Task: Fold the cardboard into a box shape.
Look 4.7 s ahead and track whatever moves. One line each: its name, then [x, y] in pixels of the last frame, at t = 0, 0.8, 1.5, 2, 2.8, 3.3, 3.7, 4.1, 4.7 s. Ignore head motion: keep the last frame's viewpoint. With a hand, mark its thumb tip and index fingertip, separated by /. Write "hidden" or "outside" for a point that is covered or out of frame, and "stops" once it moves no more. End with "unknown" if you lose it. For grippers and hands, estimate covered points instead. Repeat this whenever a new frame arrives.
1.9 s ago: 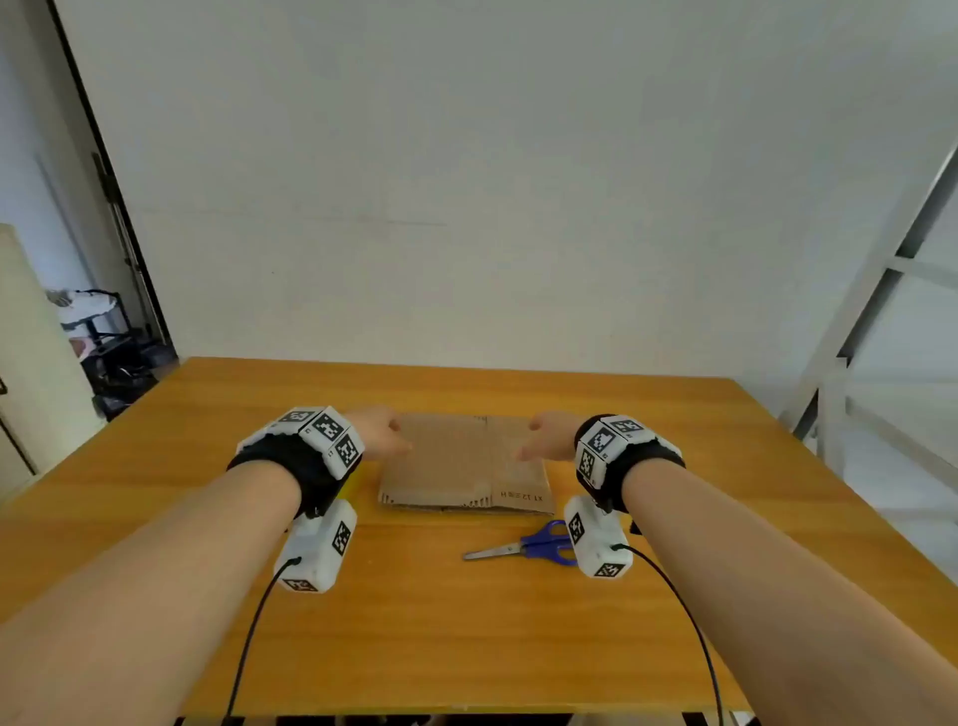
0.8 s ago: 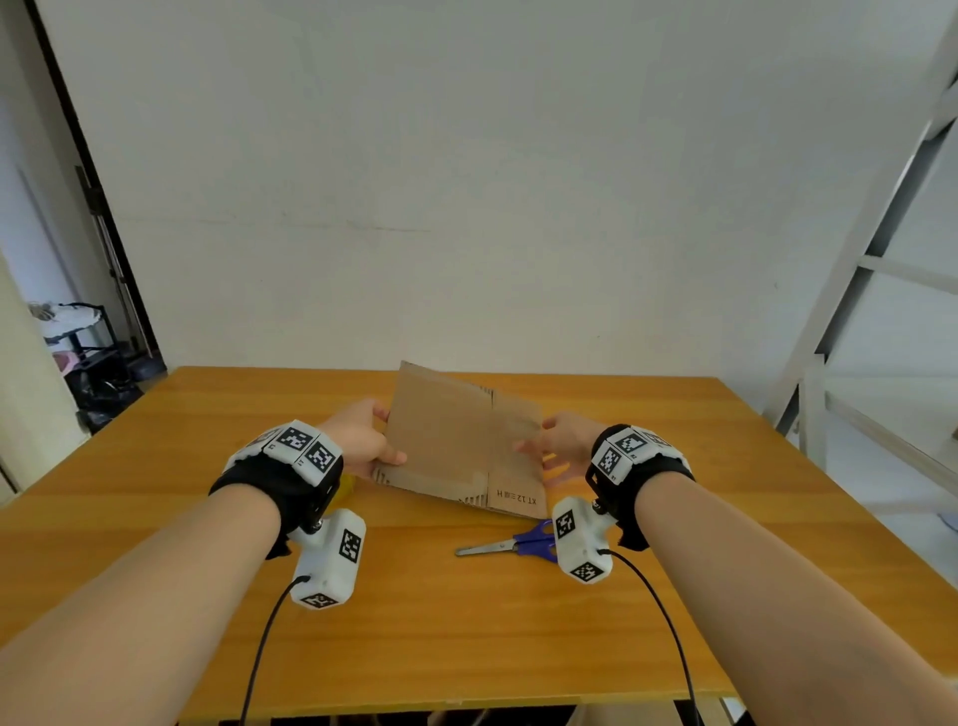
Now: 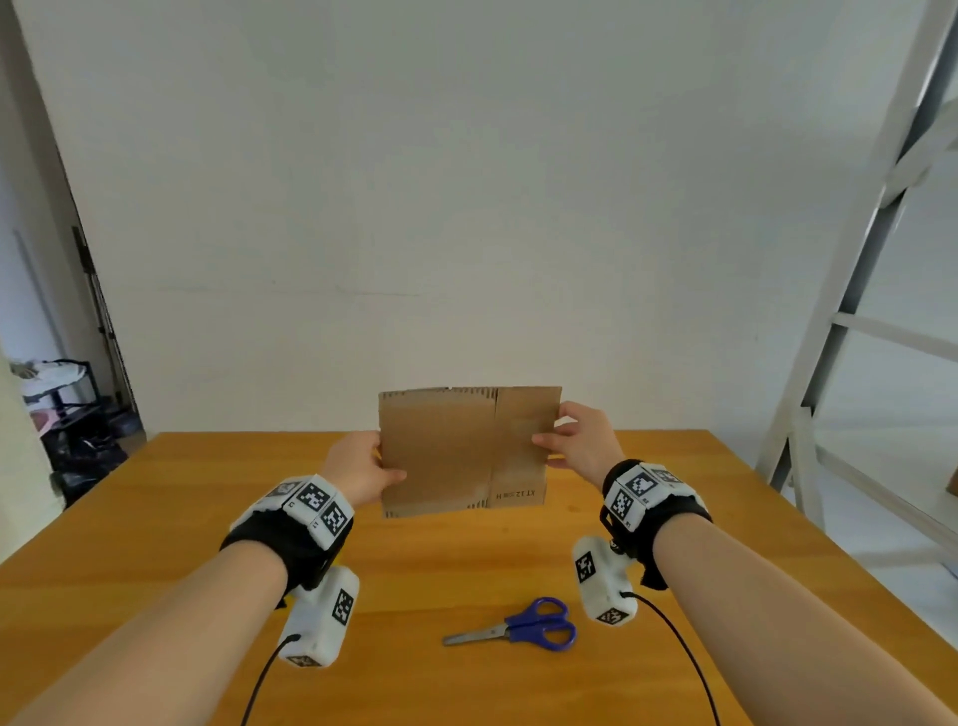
brown cardboard box: [467, 449] [452, 464] [452, 486] [458, 485] [465, 480] [455, 448] [458, 439] [462, 433] [458, 431]
left hand: [406, 474]/[403, 456] [399, 472]/[403, 448] [396, 418]/[421, 437] [415, 412]/[413, 437] [425, 429]/[417, 437] [413, 423]/[413, 413] [416, 430]/[413, 400] [413, 429]/[411, 392] [409, 425]/[411, 375]
right hand: [536, 438]/[541, 427] [514, 453]/[514, 417] [515, 416]/[505, 430] [517, 426]/[499, 435] [515, 424]/[499, 439] [511, 416]/[491, 428] [497, 430]/[494, 407] [493, 436]/[490, 408] [507, 431]/[504, 369]

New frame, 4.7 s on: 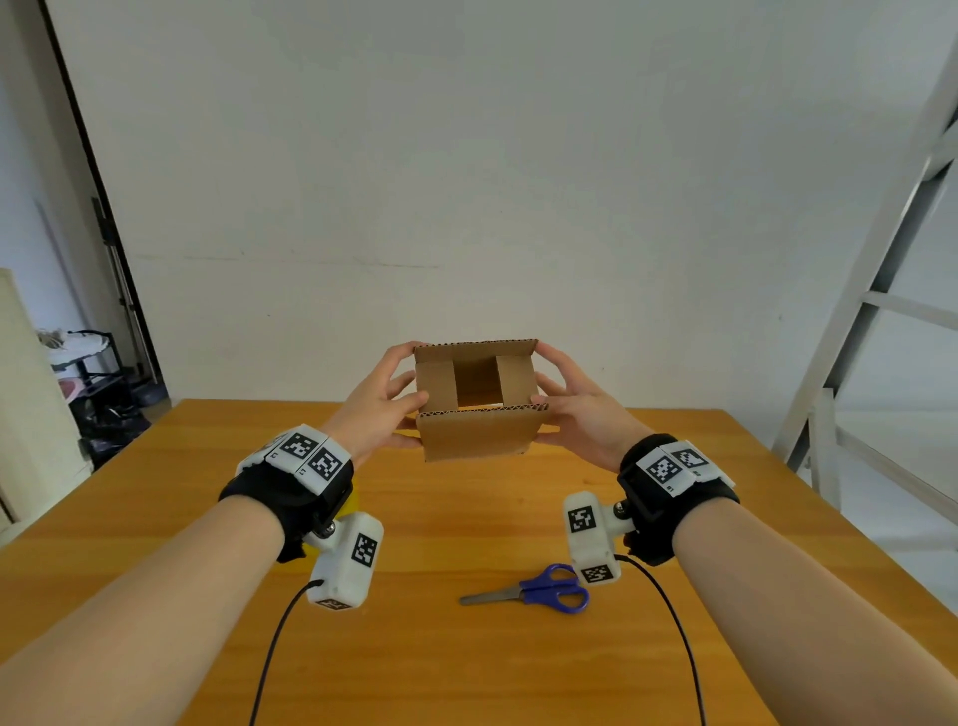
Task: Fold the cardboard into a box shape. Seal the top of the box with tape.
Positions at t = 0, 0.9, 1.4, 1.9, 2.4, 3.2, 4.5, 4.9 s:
brown cardboard box: [477, 400] [472, 421] [462, 434] [459, 461] [455, 463] [448, 468] [455, 470] [459, 467]
yellow tape roll: [332, 512] [332, 512] [332, 512] hidden hidden [305, 530] [418, 399] [436, 400]
left hand: [430, 393]/[432, 344] [452, 419]/[445, 372] [435, 400]/[430, 384] [431, 413]/[427, 415] [430, 410]/[428, 417] [347, 524]/[347, 488] [430, 393]/[422, 381] [448, 397]/[432, 405]
right hand: [526, 402]/[525, 340] [512, 414]/[511, 369] [499, 418]/[500, 381] [486, 420]/[489, 390] [457, 433]/[451, 404] [456, 436]/[453, 422] [484, 429]/[450, 410] [480, 403]/[471, 389]

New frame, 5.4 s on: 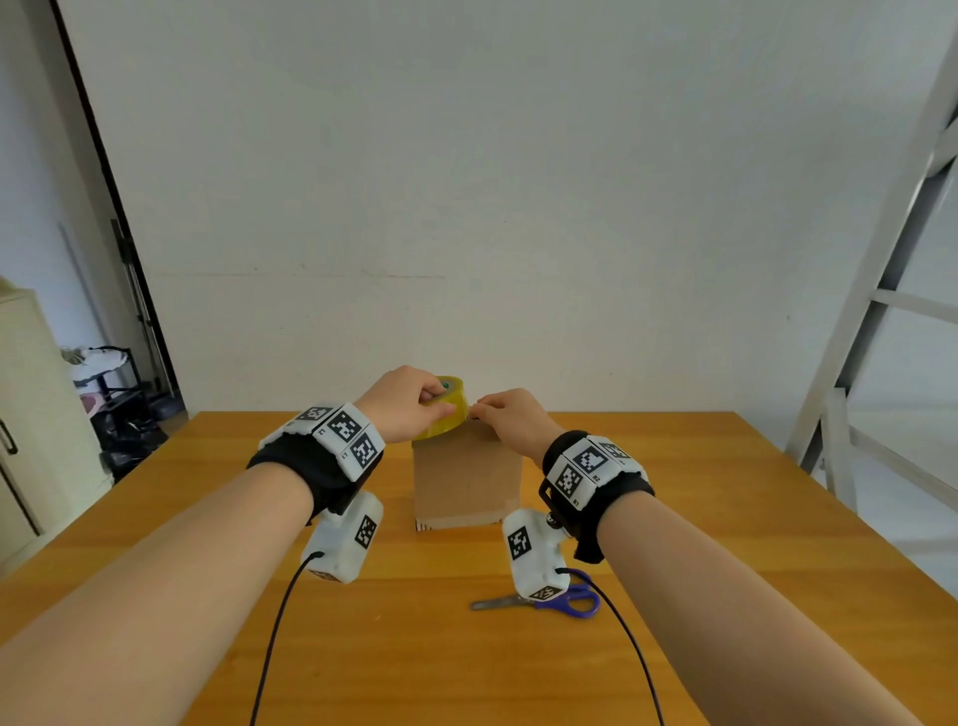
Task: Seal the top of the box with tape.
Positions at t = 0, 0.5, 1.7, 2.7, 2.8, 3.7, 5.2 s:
yellow tape roll: [442, 407] [440, 408] [441, 412] [451, 376] [453, 376] [454, 373] [485, 381]
left hand: [455, 402]/[442, 401] [457, 406]/[446, 389] [444, 444]/[452, 381] [445, 371]/[413, 354] [453, 364]/[421, 366] [421, 367]/[406, 380] [467, 387]/[439, 375]
right hand: [470, 406]/[479, 426] [482, 399]/[478, 405] [474, 406]/[478, 414] [495, 391]/[492, 404] [496, 391]/[486, 408] [521, 394]/[517, 398] [518, 431]/[520, 449]

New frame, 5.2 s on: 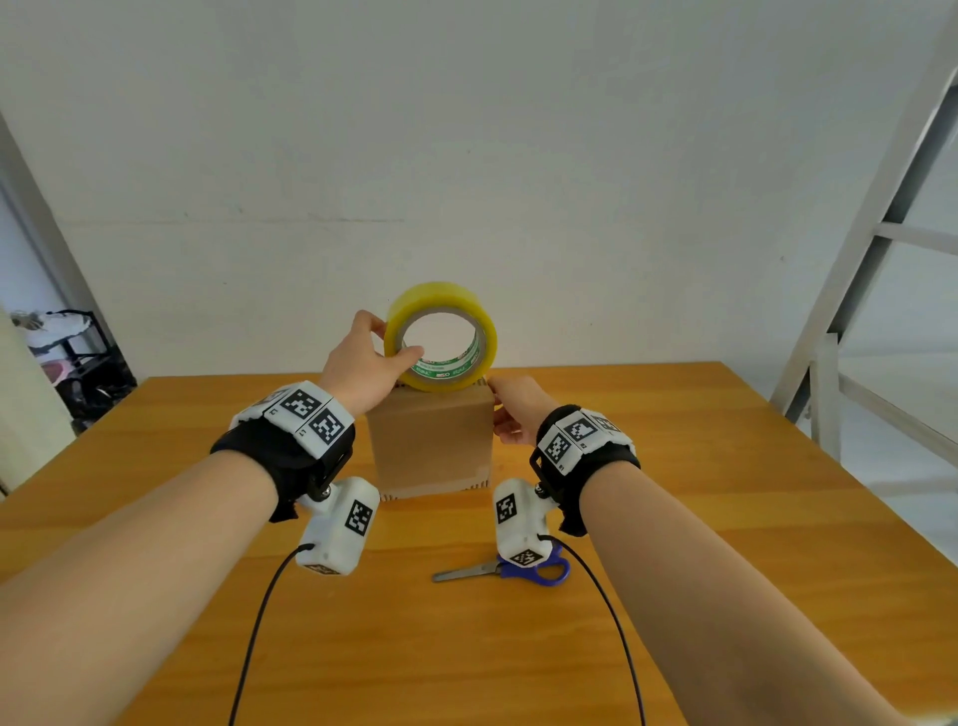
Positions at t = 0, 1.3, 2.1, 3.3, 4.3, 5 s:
brown cardboard box: [433, 439] [429, 436] [424, 436] [411, 429] [402, 430] [424, 429]
yellow tape roll: [440, 337] [426, 334] [385, 338] [304, 369] [300, 399] [341, 462]
left hand: [424, 343]/[394, 330] [395, 333]/[383, 335] [354, 350]/[351, 320] [265, 354]/[273, 333] [276, 407]/[267, 389] [355, 416]/[370, 417]
right hand: [485, 390]/[487, 409] [446, 438]/[457, 365] [415, 447]/[434, 340] [409, 439]/[425, 354] [355, 422]/[349, 364] [410, 453]/[371, 374]

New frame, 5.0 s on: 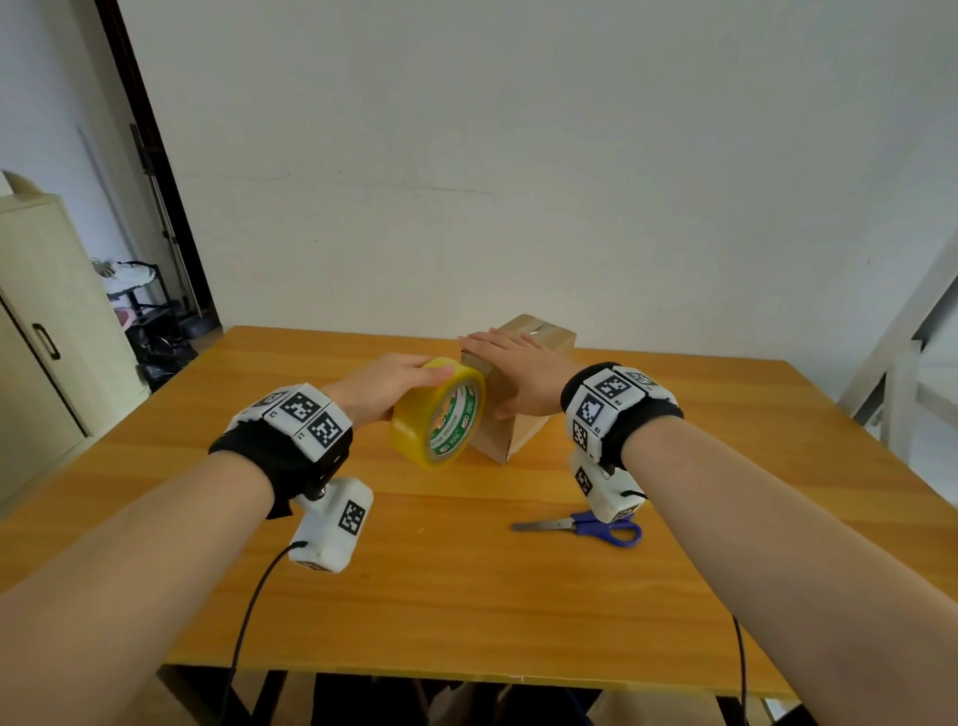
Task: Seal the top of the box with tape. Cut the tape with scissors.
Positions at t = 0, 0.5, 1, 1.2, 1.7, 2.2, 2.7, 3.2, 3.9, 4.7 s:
yellow tape roll: [439, 412] [465, 450] [474, 456] [478, 460] [483, 463] [467, 462] [441, 459] [439, 460] [425, 445] [424, 434]
blue-handled scissors: [578, 524] [578, 524] [578, 524] [578, 524] [577, 524] [568, 473] [544, 416] [521, 408] [522, 407] [528, 413]
left hand: [455, 370]/[467, 373] [494, 399]/[483, 385] [510, 406]/[491, 394] [518, 410]/[492, 399] [523, 415]/[488, 401] [502, 419]/[490, 398] [475, 401]/[474, 395] [477, 404]/[471, 397] [473, 399]/[464, 393] [494, 366]/[443, 390]
right hand: [494, 413]/[461, 336] [519, 403]/[485, 325] [573, 424]/[565, 342] [598, 468]/[586, 436] [610, 529]/[607, 506] [600, 482]/[603, 486] [561, 430]/[569, 446] [527, 416]/[543, 435] [536, 420]/[545, 431] [540, 443]/[550, 447]

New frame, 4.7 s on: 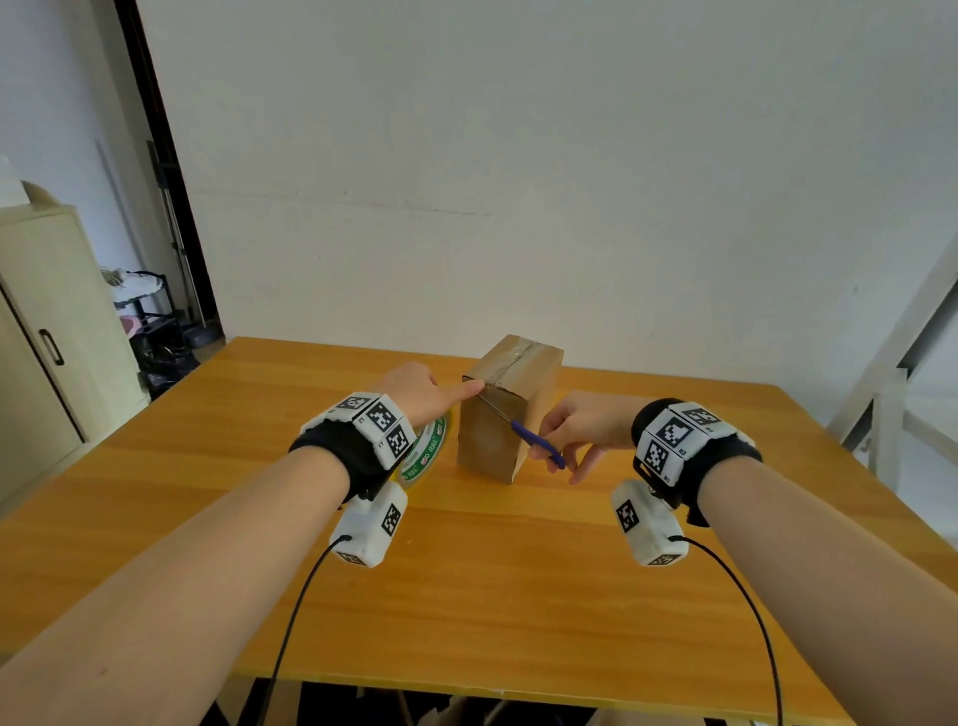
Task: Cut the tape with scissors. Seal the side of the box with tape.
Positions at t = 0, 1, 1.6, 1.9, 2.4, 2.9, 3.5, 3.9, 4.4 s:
yellow tape roll: [416, 446] [421, 438] [408, 456] [396, 460] [393, 452] [387, 446] [403, 442] [416, 433] [431, 434]
blue-handled scissors: [518, 428] [517, 444] [513, 490] [518, 484] [501, 507] stops
left hand: [487, 381]/[436, 403] [479, 396]/[439, 399] [464, 415]/[429, 398] [439, 396]/[419, 400] [408, 397]/[408, 388] [407, 390]/[408, 384] [434, 390]/[442, 384] [453, 385]/[462, 379] [468, 384]/[473, 354]
right hand: [529, 458]/[539, 462] [528, 468]/[551, 462] [534, 500]/[547, 490] [530, 493]/[538, 493] [508, 451]/[512, 455] [477, 367]/[471, 365] [507, 412]/[491, 362] [454, 373]/[462, 365] [476, 374]/[474, 368]

